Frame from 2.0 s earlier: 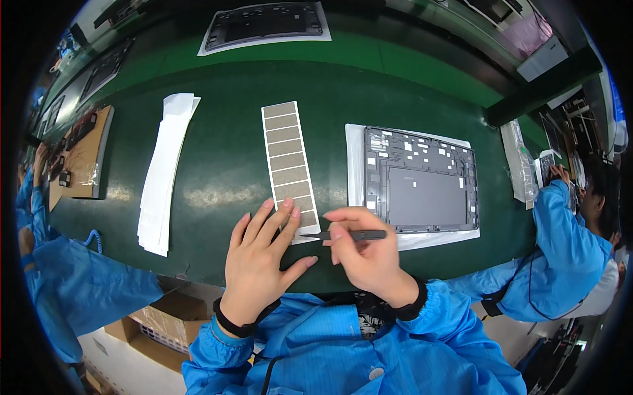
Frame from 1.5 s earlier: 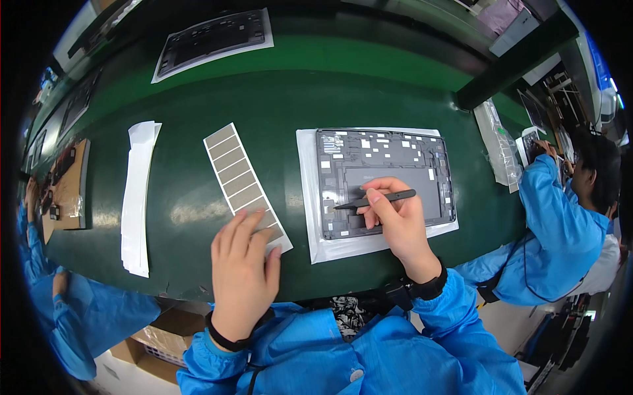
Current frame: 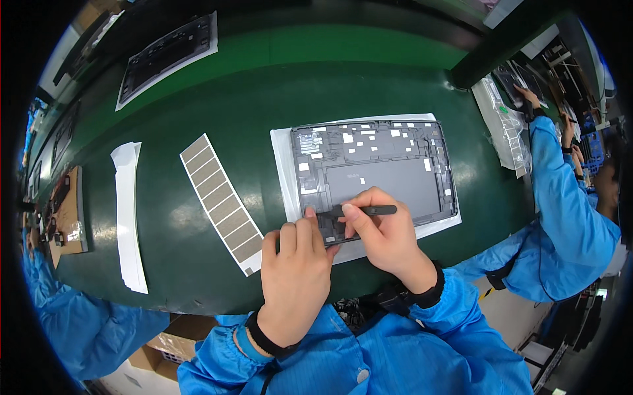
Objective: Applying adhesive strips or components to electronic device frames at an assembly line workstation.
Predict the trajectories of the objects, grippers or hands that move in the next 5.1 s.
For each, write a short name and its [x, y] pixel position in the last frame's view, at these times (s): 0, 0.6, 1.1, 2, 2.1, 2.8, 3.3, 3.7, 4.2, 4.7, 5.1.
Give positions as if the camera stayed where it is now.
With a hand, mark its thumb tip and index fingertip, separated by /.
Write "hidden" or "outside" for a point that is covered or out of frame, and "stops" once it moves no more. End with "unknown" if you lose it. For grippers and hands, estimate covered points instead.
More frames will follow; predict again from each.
black tweezers: [360, 211] [288, 256] [285, 256] [348, 157] [346, 157] [343, 171] [345, 167] [404, 140] [335, 206] [301, 223] [305, 220]
left hand: [329, 249]/[311, 211] [264, 276]/[246, 229] [274, 276]/[252, 231] [276, 226]/[263, 212] [294, 210]/[280, 202] [300, 204]/[289, 199] [307, 200]/[304, 166] [301, 198]/[301, 168] [254, 259]/[240, 218] [259, 261]/[244, 218] unknown
right hand: [355, 204]/[353, 208] [277, 259]/[280, 257] [273, 260]/[278, 259] [346, 148]/[340, 150] [341, 151]/[335, 154] [334, 165]/[330, 167] [336, 160]/[333, 166] [416, 122]/[399, 136] [323, 203]/[324, 209] [292, 225]/[294, 228] [292, 220]/[294, 223]

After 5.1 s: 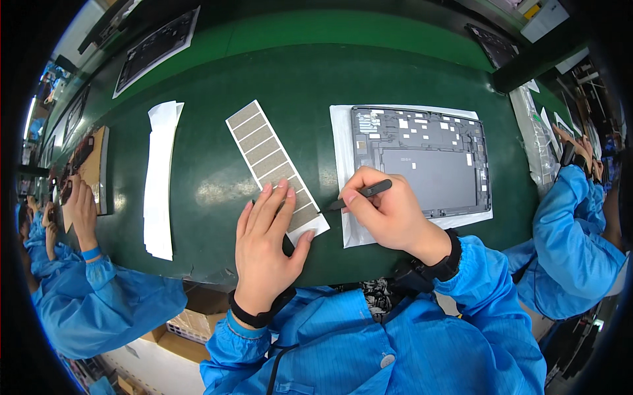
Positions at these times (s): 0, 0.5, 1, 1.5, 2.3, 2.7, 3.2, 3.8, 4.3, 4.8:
black tweezers: [358, 196] [468, 175] [503, 187] [504, 190] [504, 190] [530, 190] [513, 178] [508, 183] stops
tablet frame on white liner: [419, 164] [419, 164] [419, 164] [419, 164] [419, 164] [419, 164] [419, 164] [421, 164] [334, 17] [346, 6]
right hand: [345, 194]/[345, 198] [470, 166]/[468, 150] [506, 180]/[507, 177] [501, 184]/[505, 184] [500, 184]/[505, 183] [530, 185]/[527, 184] [519, 179]/[508, 169] [504, 186]/[501, 175] stops

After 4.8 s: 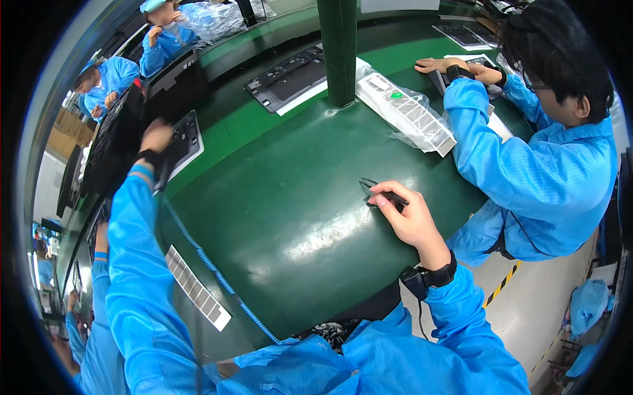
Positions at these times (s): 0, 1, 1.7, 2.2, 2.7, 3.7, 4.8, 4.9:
black tweezers: [385, 194] [380, 192] [383, 190] [381, 191] [380, 189] [373, 213] [254, 324] [253, 323]
sheet of gray adhesive pads: [195, 290] [195, 290] [195, 290] [195, 290] [195, 290] [195, 290] [207, 305] [207, 305]
tablet frame on white liner: [181, 146] [114, 238] stops
tablet frame on white liner: [292, 80] [271, 84] [266, 88] [259, 89] [247, 87] [290, 237] [269, 255] [269, 255]
left hand: [165, 129]/[162, 132] [240, 108]/[236, 110] [230, 112]/[227, 114] [224, 108]/[218, 112] [207, 112]/[205, 109] [218, 308]/[205, 294] [254, 341]/[226, 317] [254, 340]/[226, 317]
right hand: [377, 199]/[371, 190] [375, 196]/[368, 190] [375, 193]/[368, 186] [374, 194]/[368, 189] [376, 194]/[369, 187] [370, 214]/[364, 198] [248, 325]/[248, 324] [247, 323]/[247, 322]

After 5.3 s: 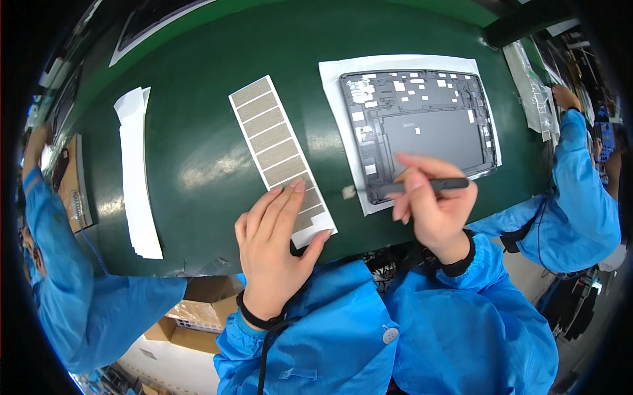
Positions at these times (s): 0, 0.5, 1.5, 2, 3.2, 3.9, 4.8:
black tweezers: [415, 187] [420, 165] [421, 170] [425, 205] [368, 219] [406, 108] [405, 106]
small gray adhesive pad: [348, 193] [370, 169] stops
left hand: [319, 235]/[301, 186] [354, 219]/[354, 185] [406, 224]/[396, 168] [355, 260]/[358, 227] [342, 259]/[344, 237] [364, 180]/[354, 153] [370, 175]/[360, 152]
right hand: [405, 175]/[392, 158] [414, 155]/[403, 142] [408, 163]/[403, 153] [418, 193]/[408, 190] [356, 212]/[348, 192] [400, 99]/[391, 99] [398, 96]/[387, 101]

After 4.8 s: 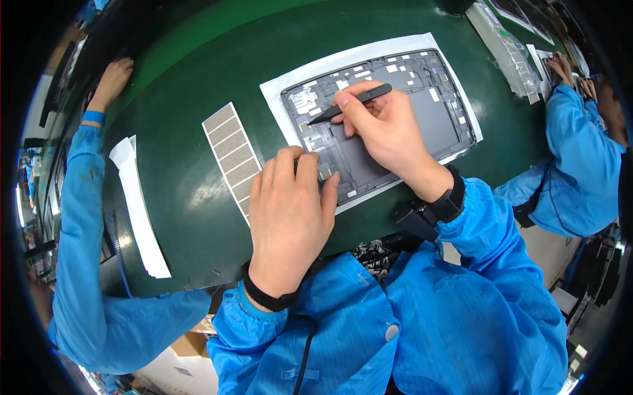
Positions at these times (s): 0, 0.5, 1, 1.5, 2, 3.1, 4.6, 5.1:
black tweezers: [350, 104] [351, 103] [394, 85] [310, 225] [310, 224] [492, 111] [491, 111] [501, 113]
left hand: [328, 179]/[313, 159] [363, 177]/[330, 136] [356, 198]/[315, 146] [318, 259]/[310, 237] [320, 257]/[313, 239] [463, 187]/[467, 158] [465, 177]/[465, 147] [477, 161]/[473, 142]
right hand: [339, 97]/[334, 102] [341, 96]/[337, 103] [404, 68]/[387, 78] [298, 225]/[301, 221] [299, 227]/[299, 221] [491, 106]/[496, 84] [486, 109]/[492, 105] [503, 106]/[507, 107]

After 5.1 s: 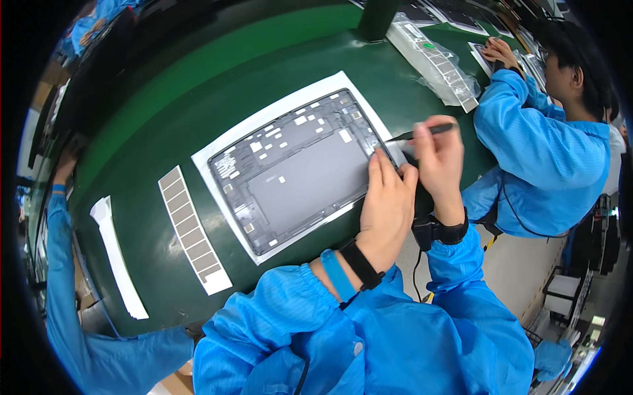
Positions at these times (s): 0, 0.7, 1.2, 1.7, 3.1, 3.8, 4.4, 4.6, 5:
black tweezers: [419, 133] [410, 130] [394, 136] [395, 138] [388, 140] [400, 137] [395, 150] [419, 132] [258, 252]
sheet of gray adhesive pads: [192, 232] [192, 232] [192, 232] [192, 232] [192, 232] [192, 232] [192, 232] [198, 242] [204, 242]
tablet frame on white liner: [295, 169] [295, 169] [298, 163] [295, 143] [155, 93] stops
tablet frame on white liner: hidden hidden outside outside [349, 11] [210, 49] [292, 169] stops
left hand: [403, 188]/[395, 170] [260, 215]/[224, 184] [221, 198]/[199, 197] [218, 157]/[209, 157] [316, 11]/[311, 12] [122, 61]/[130, 57] [213, 243]/[197, 212] [229, 274]/[207, 243] [248, 285]/[213, 244]
right hand: [420, 125]/[426, 124] [404, 133]/[399, 124] [388, 152]/[386, 134] [387, 152]/[387, 137] [392, 148]/[389, 140] [395, 139]/[387, 132] [391, 161]/[383, 142] [408, 147]/[402, 126] [254, 255]/[246, 250]

